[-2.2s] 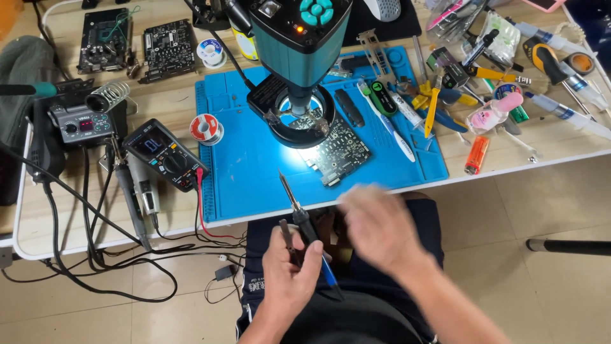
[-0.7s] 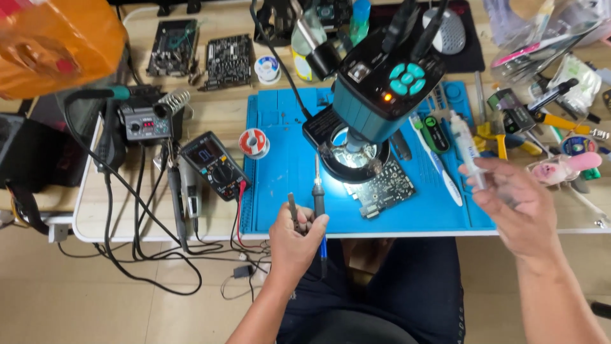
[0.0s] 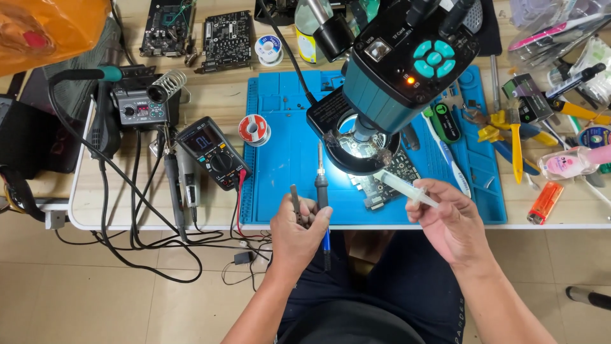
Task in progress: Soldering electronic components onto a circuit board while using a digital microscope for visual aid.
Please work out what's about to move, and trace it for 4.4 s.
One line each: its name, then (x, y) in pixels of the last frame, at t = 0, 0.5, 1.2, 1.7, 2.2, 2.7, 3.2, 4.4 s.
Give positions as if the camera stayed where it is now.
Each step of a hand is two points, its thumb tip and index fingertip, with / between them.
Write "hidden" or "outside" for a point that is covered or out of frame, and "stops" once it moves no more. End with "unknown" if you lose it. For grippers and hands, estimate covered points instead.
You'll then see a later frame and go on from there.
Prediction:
white flux syringe: (406, 188) (394, 184) (388, 183) (388, 183) (387, 183) (388, 183) (388, 183) (475, 124)
left hand: (322, 208)/(306, 214) (323, 209)/(307, 214) (328, 210)/(307, 217) (328, 211)/(307, 217) (328, 211)/(308, 218) (329, 210)/(307, 217) (329, 211)/(308, 218) (323, 216)/(301, 226)
right hand: (441, 205)/(417, 182) (420, 199)/(402, 176) (411, 198)/(394, 177) (410, 197)/(392, 176) (409, 197)/(391, 176) (410, 197)/(391, 175) (411, 196)/(392, 176) (471, 160)/(487, 140)

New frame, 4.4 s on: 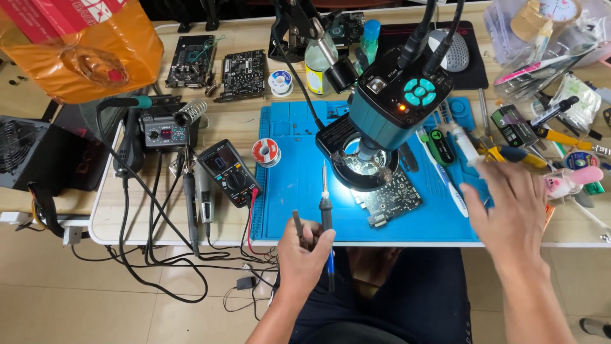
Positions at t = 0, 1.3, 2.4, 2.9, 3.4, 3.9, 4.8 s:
blue-handled soldering iron: (327, 225) (460, 237) (416, 201) stops
metal tweezers: (299, 228) (316, 219) (320, 176) stops
left hand: (330, 233)/(309, 242) (328, 222)/(326, 210) (336, 178)/(333, 169) stops
right hand: (465, 181)/(479, 162) (450, 250)/(456, 251) (401, 191)/(405, 185) (404, 190)/(403, 187) (402, 191)/(401, 188) stops

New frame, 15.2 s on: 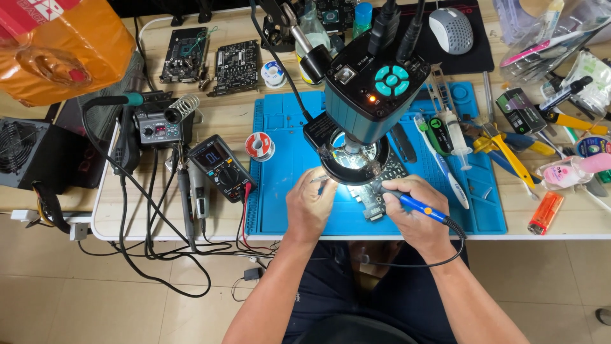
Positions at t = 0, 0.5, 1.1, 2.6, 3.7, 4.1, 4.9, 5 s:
metal tweezers: (321, 179) (321, 179) (321, 179) (310, 170) stops
left hand: (335, 177)/(335, 171) (335, 177)/(335, 172) (335, 177)/(334, 172) (327, 170)/(324, 165) stops
right hand: (386, 188)/(386, 187) (385, 188)/(385, 187) (389, 190)/(387, 186) (384, 199)/(377, 195) stops

